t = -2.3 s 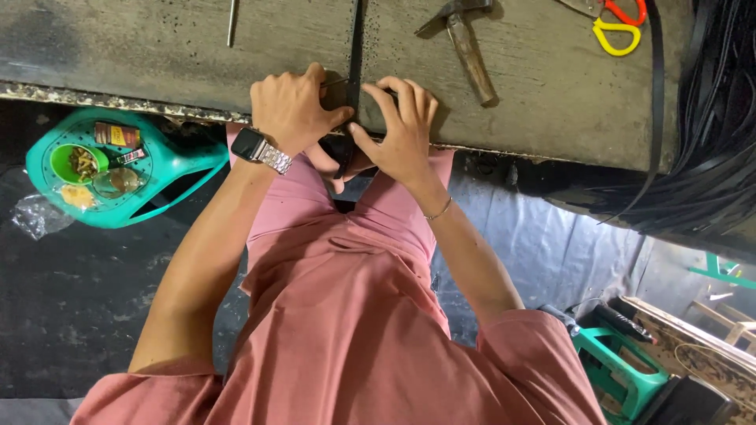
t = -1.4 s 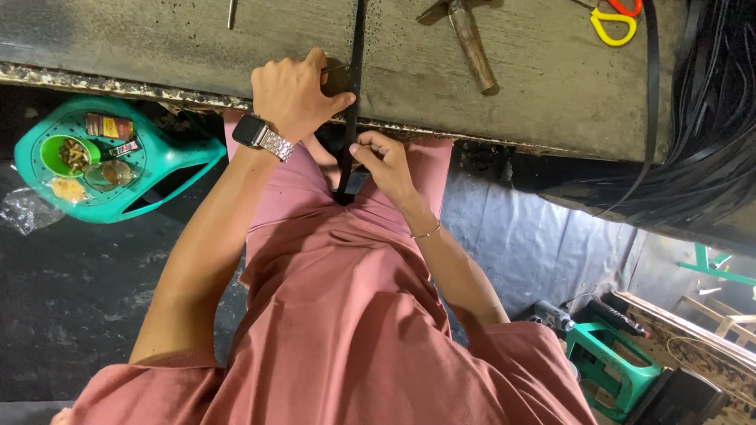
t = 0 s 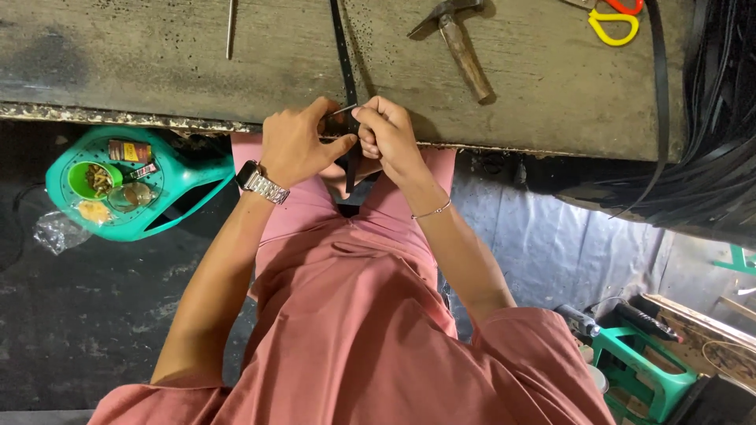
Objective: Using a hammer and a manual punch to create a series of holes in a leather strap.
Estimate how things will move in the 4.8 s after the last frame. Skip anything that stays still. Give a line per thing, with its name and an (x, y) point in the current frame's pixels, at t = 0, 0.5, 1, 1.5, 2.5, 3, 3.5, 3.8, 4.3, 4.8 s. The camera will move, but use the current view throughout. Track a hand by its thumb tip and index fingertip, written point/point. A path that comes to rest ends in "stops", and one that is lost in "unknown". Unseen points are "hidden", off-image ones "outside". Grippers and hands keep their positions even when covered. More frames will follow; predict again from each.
black leather strap: (350, 85) (352, 85) (346, 81) (347, 63) (345, 75) (345, 73) (346, 74) (346, 74) (345, 75) (347, 82)
thin dark metal hole punch: (341, 110) (313, 73) (335, 48) (310, 33) (293, 25) (327, 44) (332, 46) (332, 44) (337, 55) (346, 60)
left hand: (354, 139)/(333, 117) (306, 86)/(318, 95) (326, 56)/(331, 66) (306, 32)/(316, 43) (300, 21)/(306, 27) (341, 50)/(340, 55) (346, 53)/(346, 50) (344, 52)/(343, 56) (347, 62)/(341, 69) (348, 64)/(342, 71)
right hand: (354, 111)/(360, 118) (359, 138)/(364, 147) (351, 161)/(358, 170) (344, 90)/(347, 47) (343, 109)/(346, 60) (343, 110)/(352, 59) (344, 109)/(354, 59) (345, 106)/(355, 60) (346, 112)/(351, 59) (417, 57)/(450, 21)

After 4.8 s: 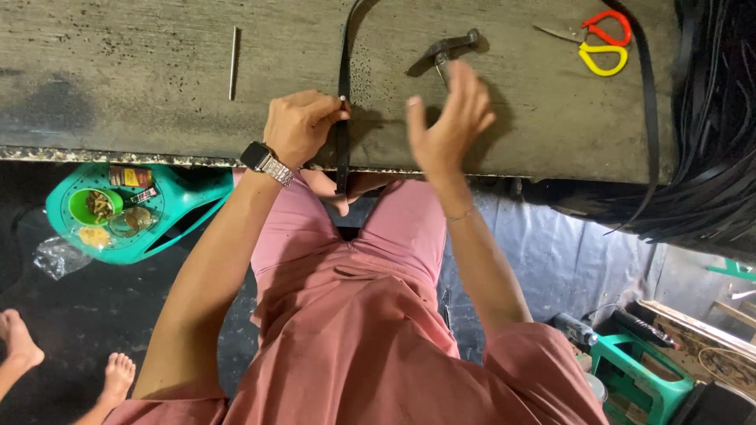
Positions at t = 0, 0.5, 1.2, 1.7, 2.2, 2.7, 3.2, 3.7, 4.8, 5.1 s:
black leather strap: (344, 116) (344, 116) (344, 116) (344, 116) (344, 116) (345, 85) (343, 100) (341, 105) (304, 100) (294, 109)
thin dark metal hole punch: (343, 103) (342, 111) (343, 128) (342, 122) (343, 125) (351, 115) (276, 31) (294, 86) stops
hammer with wooden handle: (446, 68) (434, 101) (401, 133) (523, 150) (458, 75) stops
left hand: (345, 107)/(339, 113) (347, 108)/(341, 110) (350, 109)/(339, 114) (351, 114)/(339, 116) (351, 115)/(342, 115) (351, 111)/(351, 105) (288, 35)/(280, 44) (334, 125)/(328, 118) (311, 93)/(306, 108) (303, 95)/(296, 115)
right hand: (411, 100)/(442, 67) (422, 131)/(438, 119) (404, 158)/(422, 176) (461, 200)/(449, 177) (445, 104)/(465, 101) (344, 128)/(353, 113) (338, 132)/(342, 100) (350, 126)/(337, 100) (281, 179)/(291, 134) (319, 147)/(336, 110)

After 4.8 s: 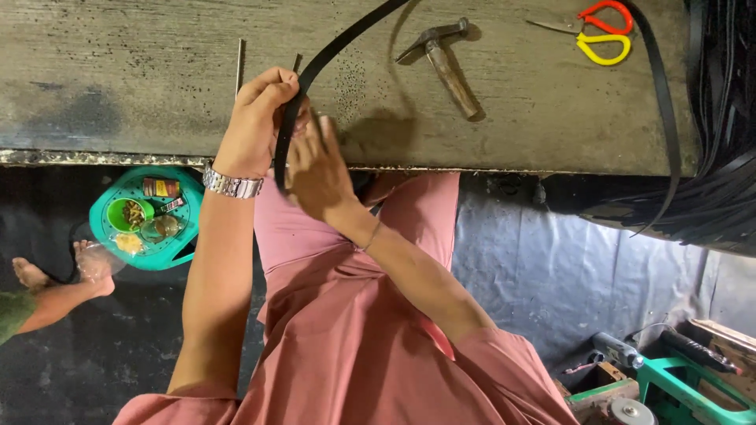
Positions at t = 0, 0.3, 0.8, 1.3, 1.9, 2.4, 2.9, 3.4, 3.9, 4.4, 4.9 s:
black leather strap: (297, 97) (280, 103) (285, 105) (306, 108) (348, 122) (343, 128) (332, 131) (336, 116) (336, 113) (338, 108) (333, 103)
left hand: (296, 84)/(291, 97) (287, 85)/(280, 103) (292, 84)/(290, 100) (308, 97)/(312, 109) (342, 120)/(350, 124) (346, 149)/(345, 113) (333, 149)/(334, 107) (333, 116)/(325, 76) (333, 115)/(321, 78) (330, 103)/(310, 70) (330, 99)/(309, 62)
right hand: (281, 175)/(289, 132) (314, 142)/(329, 107) (269, 183)/(263, 163) (283, 179)/(285, 150) (354, 169)/(352, 175) (361, 183)/(355, 167) (358, 190)/(350, 168) (387, 187)/(378, 167) (396, 187)/(384, 169) (395, 193)/(385, 160) (377, 207)/(376, 162)

